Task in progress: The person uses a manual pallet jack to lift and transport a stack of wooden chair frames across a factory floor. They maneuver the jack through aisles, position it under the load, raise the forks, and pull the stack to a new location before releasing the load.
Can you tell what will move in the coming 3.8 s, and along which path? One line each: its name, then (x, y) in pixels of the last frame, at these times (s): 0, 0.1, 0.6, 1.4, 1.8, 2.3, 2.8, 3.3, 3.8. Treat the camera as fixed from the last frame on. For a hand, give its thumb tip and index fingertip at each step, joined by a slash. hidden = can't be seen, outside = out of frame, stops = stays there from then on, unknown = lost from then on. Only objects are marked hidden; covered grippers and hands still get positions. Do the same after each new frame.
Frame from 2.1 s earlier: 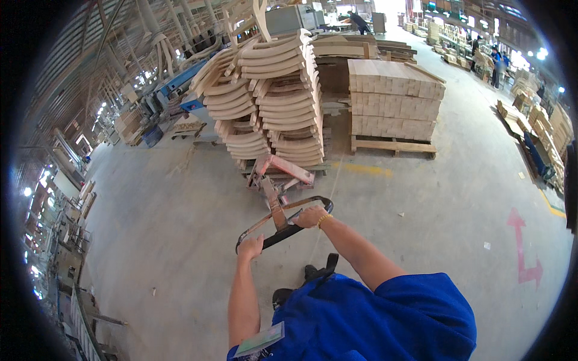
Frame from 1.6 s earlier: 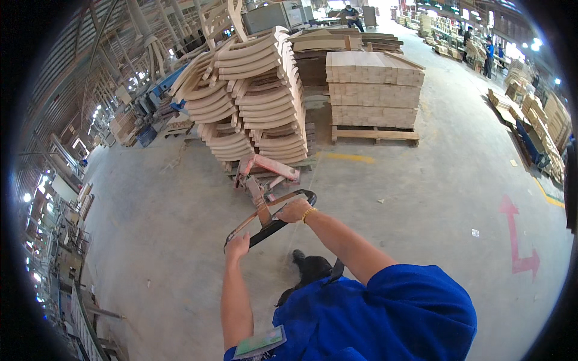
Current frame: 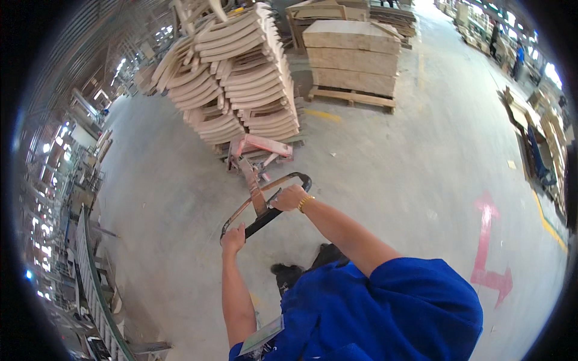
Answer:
red manual pallet jack: (252, 171) (269, 166) (299, 164) (334, 148) (345, 132) (365, 103) (414, 107) (442, 119) (468, 110)
stack of wooden chair frames on a pallet: (230, 79) (247, 71) (276, 60) (304, 43) (310, 36) (318, 18) (364, 19) (409, 42) (448, 46)
left hand: (243, 221)/(240, 233) (256, 221)/(253, 234) (271, 229)/(268, 243) (322, 216)/(318, 236) (351, 216)/(343, 216) (399, 175)/(392, 177) (444, 160)/(438, 171) (463, 152)/(460, 158) (483, 126)/(483, 137)
right hand: (276, 201)/(286, 202) (291, 200)/(299, 200) (313, 206)/(322, 206) (367, 181)/(370, 183) (388, 165)/(391, 167) (413, 127)/(412, 133) (449, 121)/(443, 124) (459, 124)/(452, 124) (470, 107)/(464, 107)

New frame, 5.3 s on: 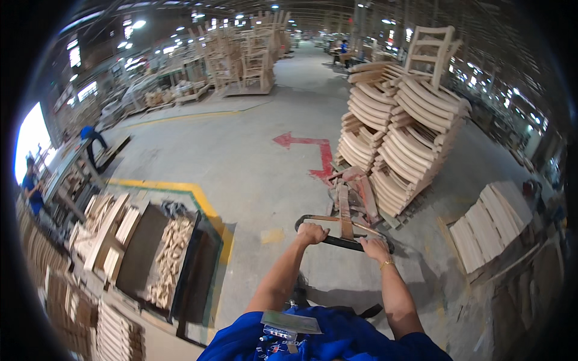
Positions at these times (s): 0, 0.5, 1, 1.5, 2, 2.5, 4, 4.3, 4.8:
red manual pallet jack: (349, 201) (344, 267) (349, 345) outside hidden hidden hidden hidden hidden
stack of wooden chair frames on a pallet: (400, 134) (402, 169) (428, 256) hidden hidden hidden hidden hidden hidden
left hand: (326, 232)/(314, 237) (337, 295)/(324, 300) outside outside unknown
right hand: (359, 240)/(366, 248) (375, 297)/(382, 300) outside outside unknown

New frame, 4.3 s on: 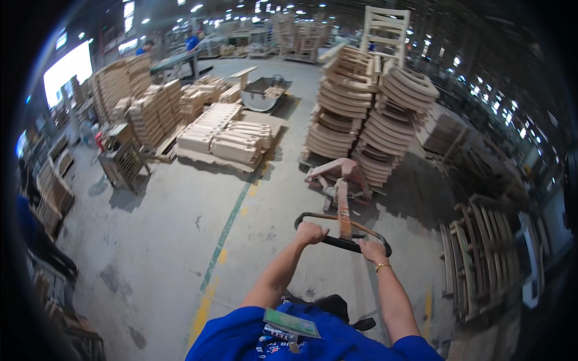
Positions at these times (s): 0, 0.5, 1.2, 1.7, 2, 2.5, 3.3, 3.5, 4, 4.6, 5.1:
red manual pallet jack: (342, 193) (344, 263) outside outside outside hidden hidden hidden hidden hidden hidden
stack of wooden chair frames on a pallet: (368, 113) (389, 156) (373, 310) outside outside hidden hidden hidden hidden hidden hidden
left hand: (328, 230)/(315, 236) (308, 308)/(291, 310) outside outside outside unknown
right hand: (361, 240)/(365, 248) (352, 318)/(356, 323) outside outside unknown

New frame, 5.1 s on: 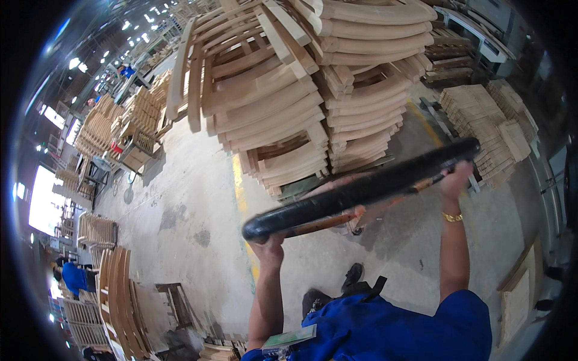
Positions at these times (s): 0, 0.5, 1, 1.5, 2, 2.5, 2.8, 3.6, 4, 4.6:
red manual pallet jack: (352, 209) (322, 149) (346, 126) (371, 118) (411, 132) (446, 122) (446, 103) (434, 67) (413, 62) (405, 46)
stack of wooden chair frames on a pallet: (303, 90) (287, 54) (326, 37) (343, 38) (366, 48) (395, 49) (394, 43) (388, 27) (342, 24) (334, 22)
left hand: (271, 223)/(271, 227) (268, 155)/(267, 154) (298, 93)/(296, 96) (301, 83)/(284, 72) (319, 83)/(307, 74) (346, 79)/(332, 73) (358, 79)/(343, 73) (380, 52)/(368, 46) (383, 46)/(370, 41) (370, 28)/(362, 19)
right hand: (452, 153)/(450, 147) (441, 153)/(440, 154) (390, 202)/(379, 212) (412, 197)/(406, 201) (454, 184)/(455, 182) (484, 143)/(488, 137) (489, 127)/(490, 120) (458, 77)/(458, 76) (444, 60)/(444, 61) (408, 27)/(408, 29)

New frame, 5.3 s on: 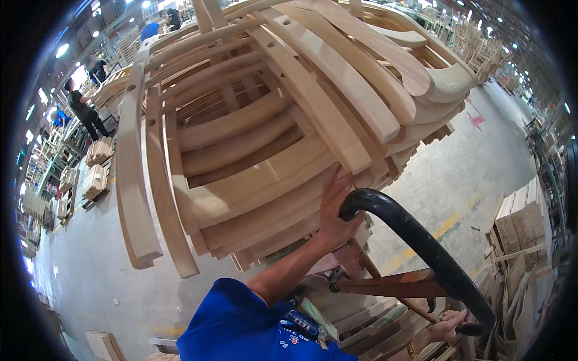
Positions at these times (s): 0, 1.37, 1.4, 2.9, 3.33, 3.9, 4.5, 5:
red manual pallet jack: (352, 275) (433, 165) (432, 162) (414, 124) (415, 124) (398, 130) (368, 123) (334, 138)
stack of wooden chair frames on a pallet: (289, 126) (393, 101) (392, 99) (370, 75) (370, 76) (357, 73) (319, 71) (268, 87)
left hand: (363, 205)/(362, 190) (375, 153)/(359, 140) (377, 150)/(360, 137) (380, 136)/(377, 135) (402, 140)/(400, 139) (381, 162)/(376, 165) (324, 155)/(326, 157) (305, 104)/(304, 107)
right hand: (466, 310)/(467, 308) (469, 185)/(471, 183) (469, 182)/(470, 180) (412, 89)/(410, 87) (398, 81)/(395, 80) (382, 91)/(380, 88) (344, 78)/(343, 75) (313, 56)/(314, 58)

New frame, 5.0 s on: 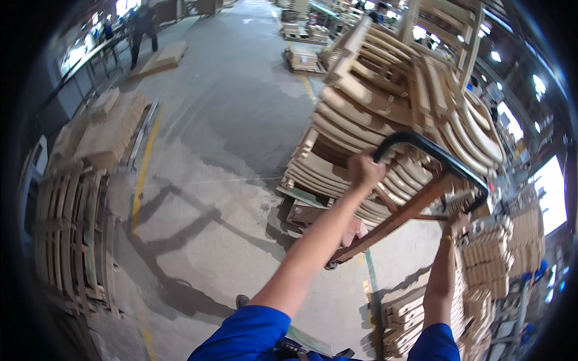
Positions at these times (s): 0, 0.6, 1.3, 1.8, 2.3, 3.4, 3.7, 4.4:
red manual pallet jack: (352, 236) (363, 193) (402, 177) (422, 173) (440, 172) (463, 159) (455, 169) (461, 173)
stack of wooden chair frames on a pallet: (397, 126) (389, 101) (413, 106) (422, 105) (434, 109) (453, 113) (446, 114) (456, 116)
left hand: (382, 157)/(378, 157) (379, 118)/(376, 120) (413, 109)/(412, 102) (434, 118)/(434, 111) (444, 123)/(444, 117) (435, 128)/(433, 126) (446, 130)/(444, 128) (467, 173)/(468, 173)
right hand: (462, 203)/(461, 207) (453, 200)/(454, 197) (458, 191)/(460, 189) (469, 194)/(471, 192) (482, 189)/(484, 187) (476, 172)/(474, 170) (477, 171)/(476, 166) (475, 158)/(475, 152)

